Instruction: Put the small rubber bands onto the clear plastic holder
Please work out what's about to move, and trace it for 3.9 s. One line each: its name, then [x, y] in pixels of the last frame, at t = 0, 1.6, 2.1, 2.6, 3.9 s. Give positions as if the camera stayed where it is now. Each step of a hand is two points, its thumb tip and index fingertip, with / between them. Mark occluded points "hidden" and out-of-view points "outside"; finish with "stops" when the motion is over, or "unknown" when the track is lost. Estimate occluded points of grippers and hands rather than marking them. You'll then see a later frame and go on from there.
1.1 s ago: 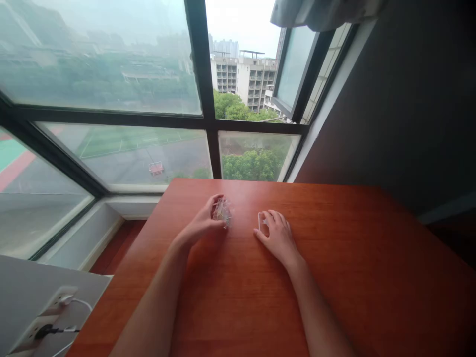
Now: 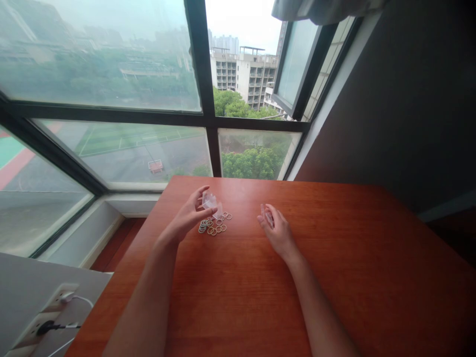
clear plastic holder box: [210, 204] [223, 200] stops
clear plastic lid: [267, 217] [261, 218] [251, 210] [238, 207] [237, 207]
left hand: [217, 209]/[210, 188] [231, 216]/[221, 200] [218, 216]/[219, 217] [205, 207]/[209, 199] [260, 238]/[259, 242]
right hand: [261, 217]/[265, 205] [268, 213]/[270, 208] [262, 222]/[257, 212] [258, 231]/[244, 215] [262, 222]/[261, 231]

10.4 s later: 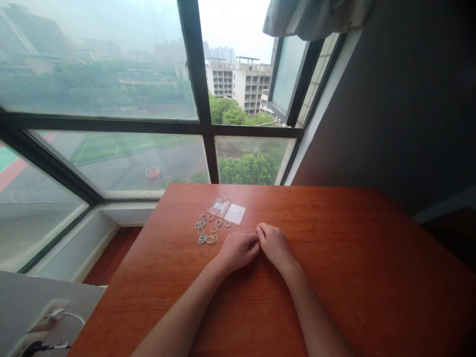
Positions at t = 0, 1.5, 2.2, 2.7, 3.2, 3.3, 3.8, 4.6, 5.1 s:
clear plastic holder box: [220, 207] [220, 207] [220, 207] [247, 213] [244, 216] [242, 217] [240, 224] stops
clear plastic lid: [235, 214] [235, 214] [235, 214] [264, 218] [262, 220] [259, 220] [258, 228] stops
bunch of small colored rubber bands: [208, 230] [208, 230] [214, 229] [241, 232] [240, 243] [239, 246] [239, 246] [243, 254] [242, 257]
left hand: [257, 244]/[259, 247] [254, 243]/[255, 248] [216, 211]/[219, 207] [247, 229]/[250, 221] [239, 227]/[242, 223] [237, 228]/[239, 225] [231, 237]/[235, 237] [238, 250]/[241, 255] [235, 242]/[234, 246]
right hand: [259, 229]/[259, 237] [259, 229]/[258, 237] [257, 230]/[252, 231] [270, 223]/[272, 214] [270, 226]/[265, 224] [267, 226]/[263, 226] [264, 230]/[267, 239] [253, 251]/[249, 251] [248, 265]/[245, 260]

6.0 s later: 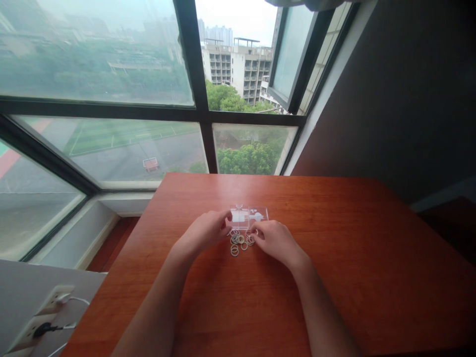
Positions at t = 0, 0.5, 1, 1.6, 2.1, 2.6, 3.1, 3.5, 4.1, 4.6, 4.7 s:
small pale rubber band: hidden hidden hidden hidden hidden hidden [249, 232] [250, 221] [242, 212] hidden hidden
left hand: [228, 227]/[230, 226] [226, 240]/[229, 245] [232, 252]/[232, 249] [233, 254]/[232, 252] [229, 231]/[225, 235] [230, 227]/[230, 232] [231, 228]/[230, 233] [235, 223]/[236, 225] [240, 216]/[241, 217] [230, 209]/[230, 209] [229, 209]/[230, 209]
right hand: [254, 234]/[252, 236] [256, 239]/[253, 240] [264, 230]/[262, 228] [257, 241]/[255, 244] [259, 231]/[257, 234] [256, 235]/[251, 235] [254, 236]/[252, 239] [255, 225]/[253, 227] [255, 222]/[253, 222] [256, 230]/[253, 232] [256, 234]/[253, 236]

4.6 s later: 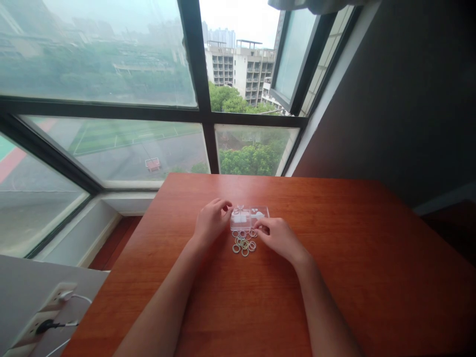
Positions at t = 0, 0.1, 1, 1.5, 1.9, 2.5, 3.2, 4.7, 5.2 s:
small pale rubber band: hidden [253, 234] [251, 217] [245, 213] hidden hidden hidden hidden hidden
small white rubber band: hidden hidden [255, 234] [255, 234] [255, 234] [255, 233] [253, 221] hidden hidden
small pale rubber band: hidden hidden hidden hidden hidden hidden hidden [249, 239] [254, 226]
left hand: [231, 209]/[232, 209] [231, 209]/[231, 210] [247, 219]/[251, 219] [243, 217]/[245, 218] [233, 210]/[234, 209] [232, 209]/[234, 209] [249, 225]/[253, 223] [233, 211]/[235, 211] [239, 215]/[243, 214]
right hand: [258, 230]/[255, 232] [258, 234]/[254, 236] [257, 224]/[254, 224] [258, 222]/[255, 222] [259, 226]/[256, 228] [260, 237]/[258, 241] [258, 226]/[254, 225] [255, 245]/[253, 245] [259, 226]/[258, 227]

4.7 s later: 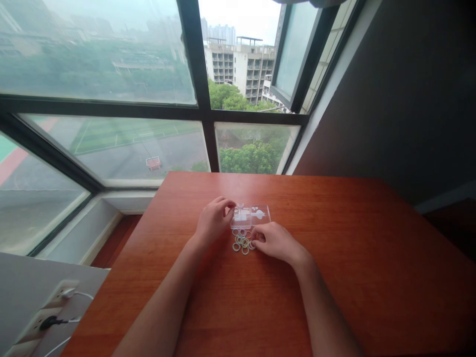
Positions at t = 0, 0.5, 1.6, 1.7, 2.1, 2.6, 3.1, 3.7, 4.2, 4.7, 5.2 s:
small pale rubber band: [249, 237] [254, 224] [257, 219] [257, 219] [257, 220] [237, 209] hidden hidden hidden hidden hidden
small pale rubber band: hidden hidden hidden hidden hidden hidden [253, 245] [258, 216] [237, 207] hidden hidden
left hand: [232, 209]/[235, 210] [239, 213]/[243, 212] [252, 224]/[255, 225] [252, 225]/[257, 225] [254, 225]/[257, 227] [234, 209]/[235, 210] [232, 209]/[235, 208] [253, 219]/[255, 218] [236, 208]/[237, 210] [233, 209]/[235, 209] [236, 210]/[239, 209]
right hand: [255, 243]/[253, 244] [259, 224]/[258, 226] [259, 222]/[261, 225] [260, 221]/[262, 225] [260, 220]/[262, 224] [258, 224]/[258, 229] [256, 244]/[257, 247] [262, 217]/[262, 219] [260, 223]/[259, 225] [259, 237]/[257, 239] [258, 234]/[257, 236]

